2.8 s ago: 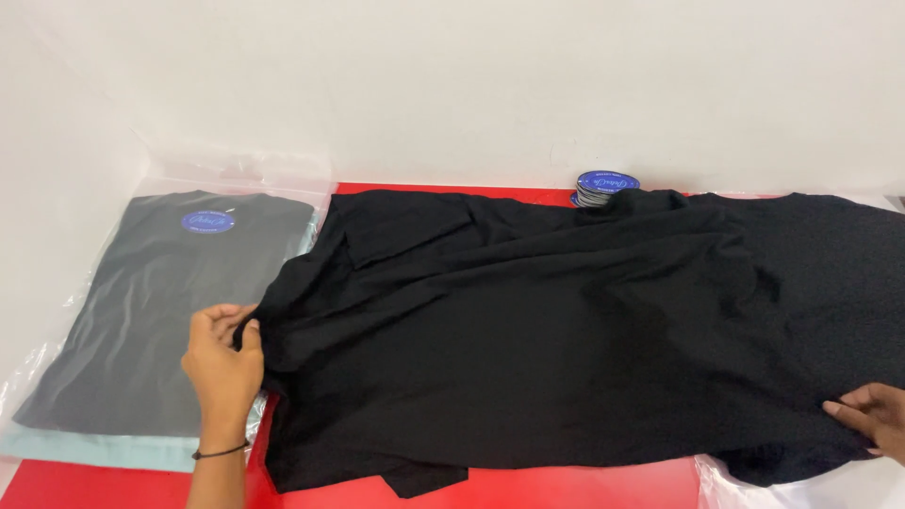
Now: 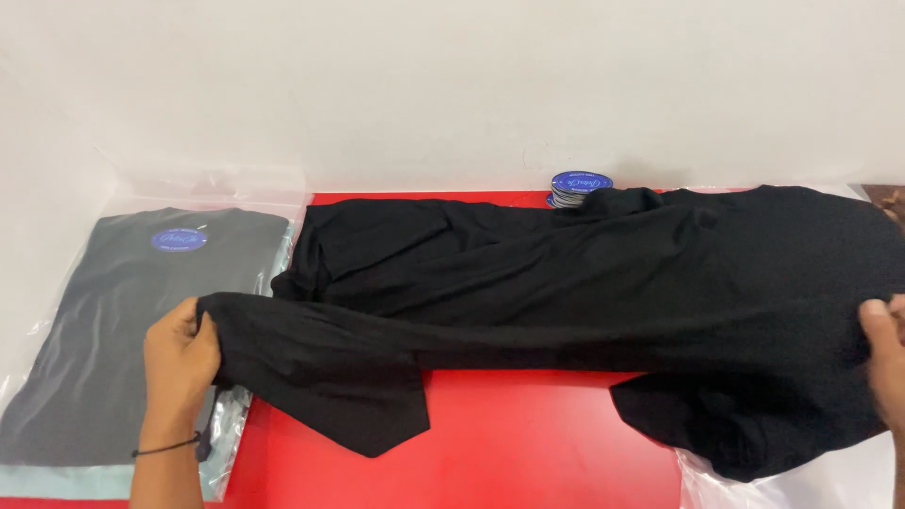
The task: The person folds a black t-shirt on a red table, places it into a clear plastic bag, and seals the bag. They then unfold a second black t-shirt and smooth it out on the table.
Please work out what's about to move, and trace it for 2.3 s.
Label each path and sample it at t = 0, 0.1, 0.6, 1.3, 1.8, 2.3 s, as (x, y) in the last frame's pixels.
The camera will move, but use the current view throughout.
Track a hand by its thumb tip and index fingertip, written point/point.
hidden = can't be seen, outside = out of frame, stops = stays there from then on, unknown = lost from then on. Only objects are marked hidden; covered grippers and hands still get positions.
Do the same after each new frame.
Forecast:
black t-shirt: (530, 294) (528, 297) (525, 292) (517, 290) (515, 288) (512, 278)
left hand: (207, 318)/(202, 336) (227, 306)/(213, 333) (254, 283)/(259, 298) (193, 322)/(208, 314) (202, 314)/(214, 311) (172, 301)/(167, 333)
right hand: (857, 304)/(864, 302) (831, 297)/(833, 306) (776, 297)/(788, 316) (840, 306)/(844, 305) (799, 323)/(794, 302) (855, 272)/(852, 275)

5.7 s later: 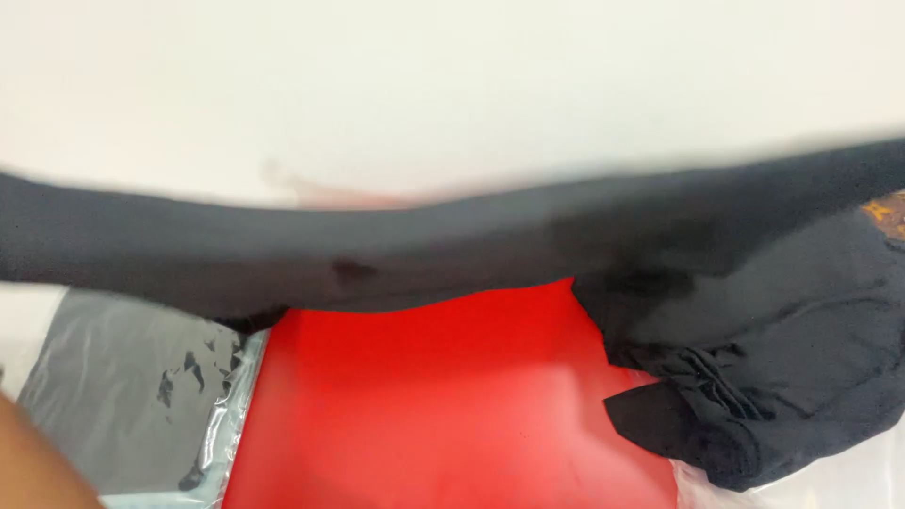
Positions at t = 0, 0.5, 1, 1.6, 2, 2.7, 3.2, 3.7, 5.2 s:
black t-shirt: hidden (493, 371) (506, 331) (510, 366) (506, 369) (513, 370) (535, 348) (531, 357) (519, 357)

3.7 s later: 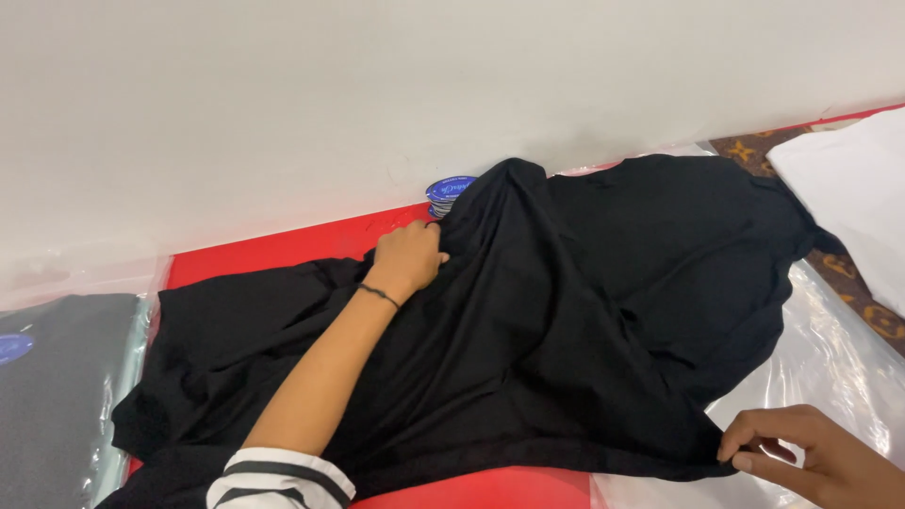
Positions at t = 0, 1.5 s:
left hand: (450, 257)/(430, 242) (356, 257)/(358, 260)
right hand: (728, 454)/(713, 460) (767, 424)/(744, 417)

